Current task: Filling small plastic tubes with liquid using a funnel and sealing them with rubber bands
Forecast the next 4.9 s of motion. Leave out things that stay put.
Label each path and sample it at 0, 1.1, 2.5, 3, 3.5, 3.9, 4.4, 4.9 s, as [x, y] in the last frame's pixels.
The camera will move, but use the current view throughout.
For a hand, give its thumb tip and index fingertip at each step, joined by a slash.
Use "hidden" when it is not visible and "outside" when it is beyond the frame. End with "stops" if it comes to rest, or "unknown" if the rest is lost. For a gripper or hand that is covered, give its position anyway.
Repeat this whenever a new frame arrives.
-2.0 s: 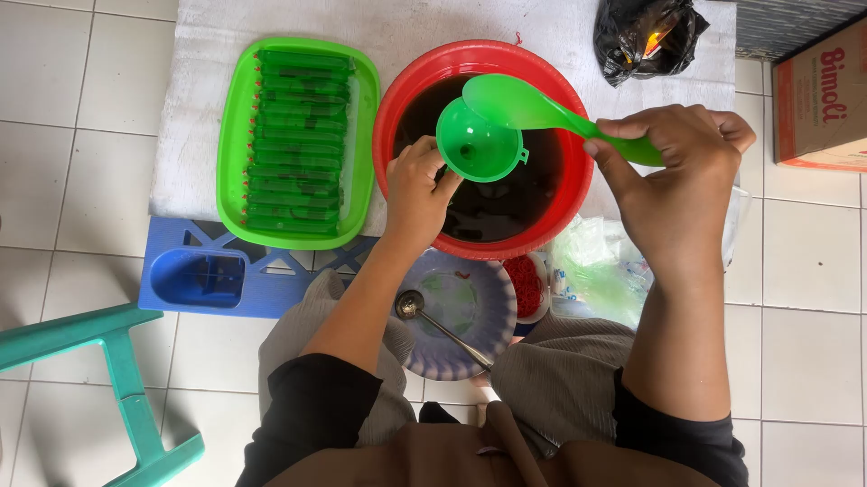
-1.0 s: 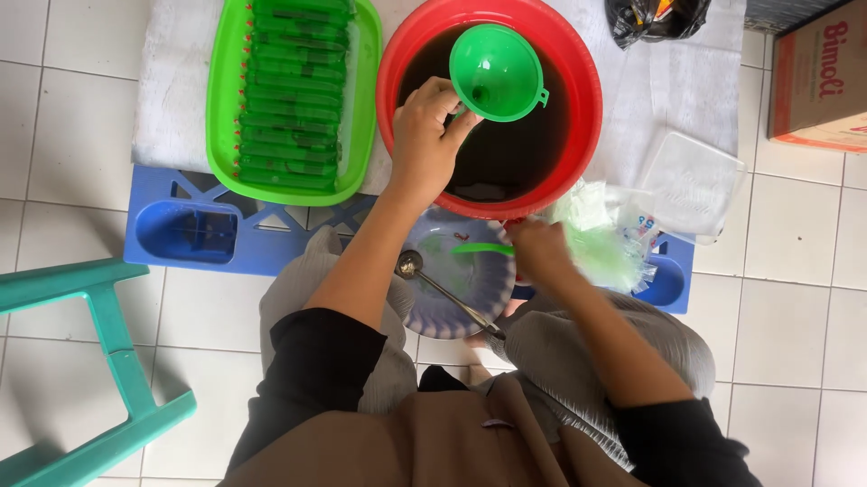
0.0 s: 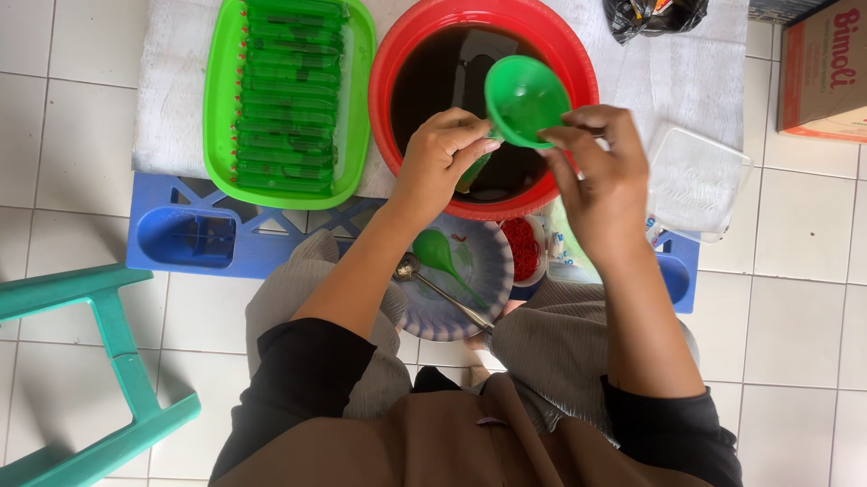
green plastic funnel: [527, 103] [417, 269] stops
plastic tube of green liquid: [473, 170] [481, 171] [479, 195] [477, 192] [468, 194] [472, 226] [462, 218] [468, 181]
left hand: [495, 141]/[504, 130] [498, 151]/[492, 143] [490, 105]/[495, 118] [481, 99]/[488, 113] [469, 90]/[479, 110] [506, 136]/[512, 154] [486, 139]/[490, 150] [436, 96]/[449, 112]
right hand: [544, 141]/[547, 132] [497, 163]/[505, 148] [469, 190]/[485, 175] [478, 186]/[478, 172] [480, 182]/[448, 186] [508, 137]/[489, 135] [504, 149]/[499, 137] [486, 176]/[471, 174]

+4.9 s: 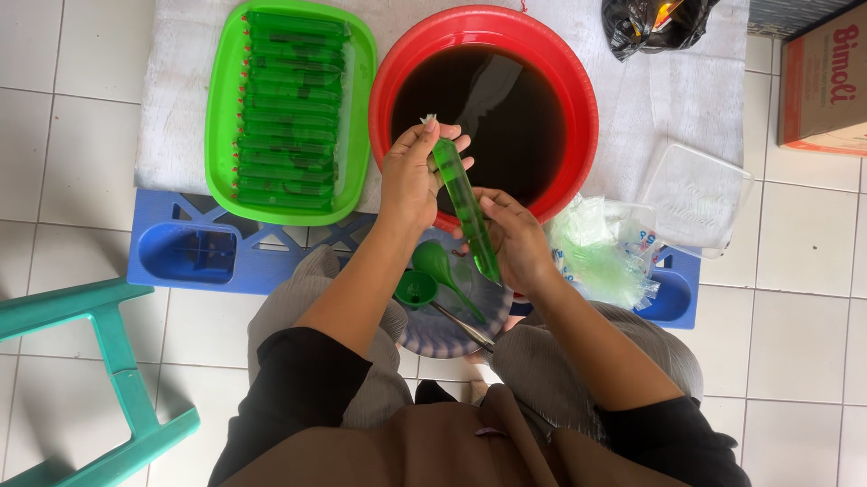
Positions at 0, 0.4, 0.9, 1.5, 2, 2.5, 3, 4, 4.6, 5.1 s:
plastic tube of green liquid: [465, 203] [445, 196] [451, 211] [448, 231] [448, 232] [446, 230] [447, 229] [450, 230] [446, 229] [419, 204]
red rubber band: hidden hidden hidden [519, 178] [517, 181] [514, 186] [511, 186] [517, 183] [504, 185] [436, 191]
left hand: [432, 119]/[445, 134] [420, 106]/[441, 115] [475, 133]/[494, 150] [500, 162]/[509, 181] [500, 166]/[499, 186] [498, 165]/[497, 185] [497, 165]/[497, 186] [507, 178]/[506, 196] [495, 167]/[497, 184] [426, 155]/[438, 166]
right hand: [482, 198]/[467, 195] [464, 205]/[429, 242] [463, 263]/[466, 266] [528, 188]/[527, 185] [516, 189]/[521, 174] [519, 194]/[521, 186] [510, 195]/[510, 182] [521, 170]/[529, 170] [505, 185]/[509, 174] [458, 206]/[451, 216]

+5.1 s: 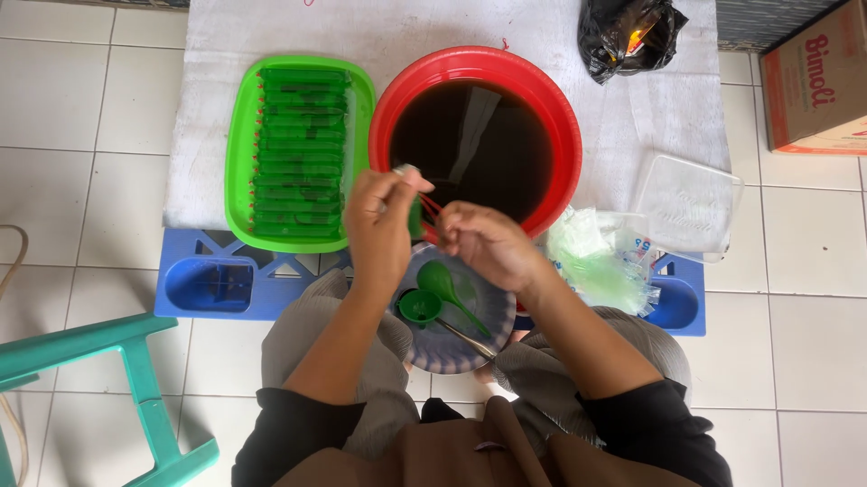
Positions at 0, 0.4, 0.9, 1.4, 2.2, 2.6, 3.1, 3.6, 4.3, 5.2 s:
plastic tube of green liquid: [413, 216] [407, 198] [398, 171] [585, 196] [450, 272] [498, 222] [578, 138] [504, 195] [445, 239] [462, 241]
red rubber band: [429, 206] [440, 176] hidden hidden hidden [514, 200] [491, 207] [470, 214] [443, 240] [463, 223]
left hand: [417, 173]/[429, 182] [427, 161]/[422, 170] [472, 192]/[470, 211] [499, 222]/[497, 240] [478, 210]/[477, 238] [489, 208]/[487, 237] [506, 193]/[512, 219] [460, 190]/[475, 198] [440, 199]/[438, 214] [453, 202]/[467, 212]
right hand: [452, 219]/[447, 229] [466, 180]/[451, 189] [477, 233]/[482, 244] [468, 225]/[472, 236] [510, 198]/[518, 213] [541, 190]/[534, 200] [499, 231]/[494, 250] [493, 218]/[485, 215] [443, 223]/[446, 227] [474, 226]/[482, 232]

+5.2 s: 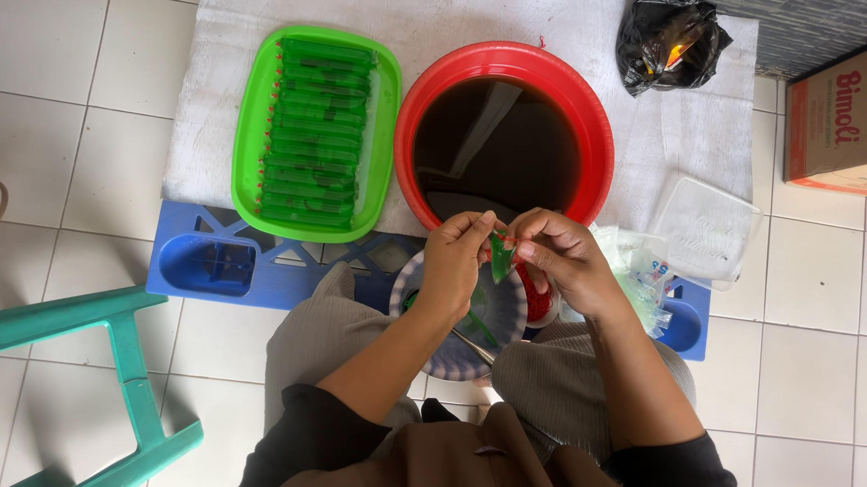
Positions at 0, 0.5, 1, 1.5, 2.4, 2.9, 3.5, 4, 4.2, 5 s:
plastic tube of green liquid: [500, 257] [497, 236] [498, 241] [507, 224] [503, 223] [489, 222] [508, 231] [509, 229] [511, 226] [495, 226]
left hand: [492, 213]/[505, 225] [497, 207]/[508, 214] [499, 219]/[502, 218] [510, 220]/[509, 220] [505, 224]/[498, 228] [503, 217]/[495, 218] [527, 229]/[532, 199] [530, 223]/[527, 198] [528, 217]/[530, 193] [501, 186]/[493, 163]
right hand: [518, 246]/[525, 252] [501, 251]/[502, 247] [512, 232]/[501, 225] [517, 230]/[516, 232] [518, 227]/[522, 233] [511, 224]/[521, 229] [530, 214]/[536, 215] [530, 204]/[537, 210] [530, 199]/[535, 207] [517, 176]/[516, 166]

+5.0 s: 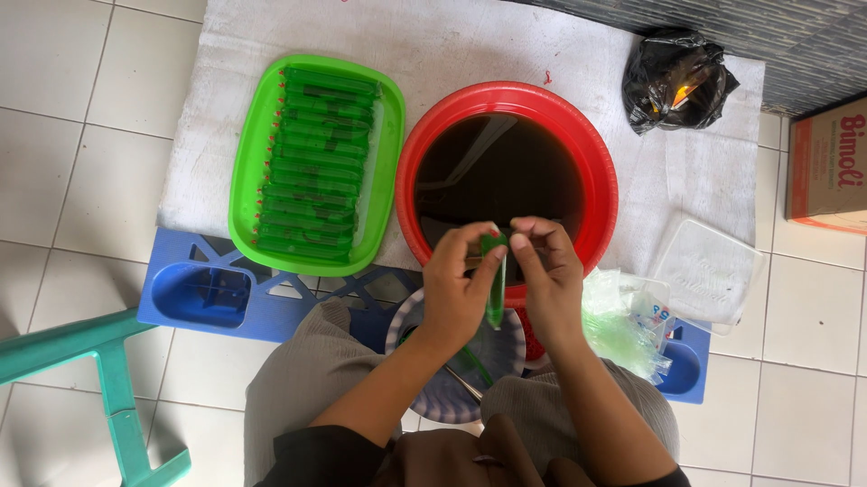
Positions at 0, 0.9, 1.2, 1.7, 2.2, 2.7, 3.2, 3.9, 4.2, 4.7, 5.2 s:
plastic tube of green liquid: [494, 275] [468, 223] [359, 152] [334, 98] [329, 102] [329, 100] [332, 109] stops
red rubber band: hidden [418, 174] [301, 136] [283, 99] [281, 97] [281, 97] [288, 107] stops
left hand: [502, 247]/[495, 224] [497, 236]/[512, 228] [368, 163]/[382, 157] [347, 104]/[351, 88] [377, 113]/[326, 90] [370, 111]/[322, 88] [375, 125]/[327, 94] [553, 302]/[532, 245] [520, 334]/[507, 297] [507, 313]/[501, 284] [508, 308]/[501, 282]
right hand: [519, 235]/[518, 224] [490, 267]/[512, 236] [535, 256]/[551, 227] [520, 258]/[523, 249] [515, 264]/[517, 255] [514, 265]/[514, 256] [511, 261]/[514, 252] [650, 283]/[648, 270] [651, 308]/[640, 298] [614, 351]/[645, 350] [624, 353]/[628, 353]

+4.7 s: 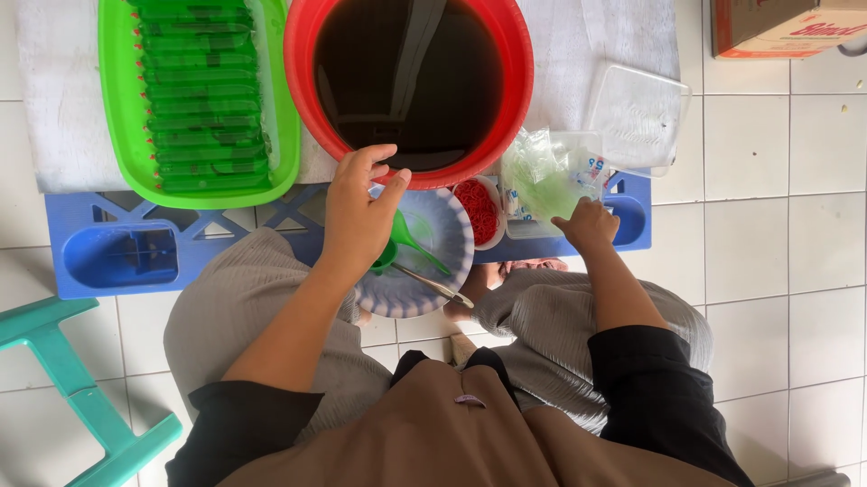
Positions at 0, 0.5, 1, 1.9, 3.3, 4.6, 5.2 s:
green plastic scoop: [405, 235] [405, 235] [405, 235] [405, 235] [405, 235] [438, 138] hidden
green plastic funnel: [382, 253] [382, 253] [382, 253] [381, 252] [406, 106] [321, 33] [300, 35]
empty clear plastic tube: hidden [564, 214] [577, 152] [358, 130] [384, 150] [335, 115] [319, 117]
left hand: [406, 175]/[396, 149] [407, 171]/[397, 147] [415, 157]/[407, 131] [369, 133]/[355, 134] [409, 141]/[396, 127] [335, 76]/[336, 61] [318, 75]/[319, 67]
right hand: [555, 220]/[583, 212] [565, 220]/[570, 219] [581, 158]/[569, 128] [397, 264]/[393, 267] [413, 145]/[409, 137] [476, 158]/[475, 152] [380, 83]/[382, 95]

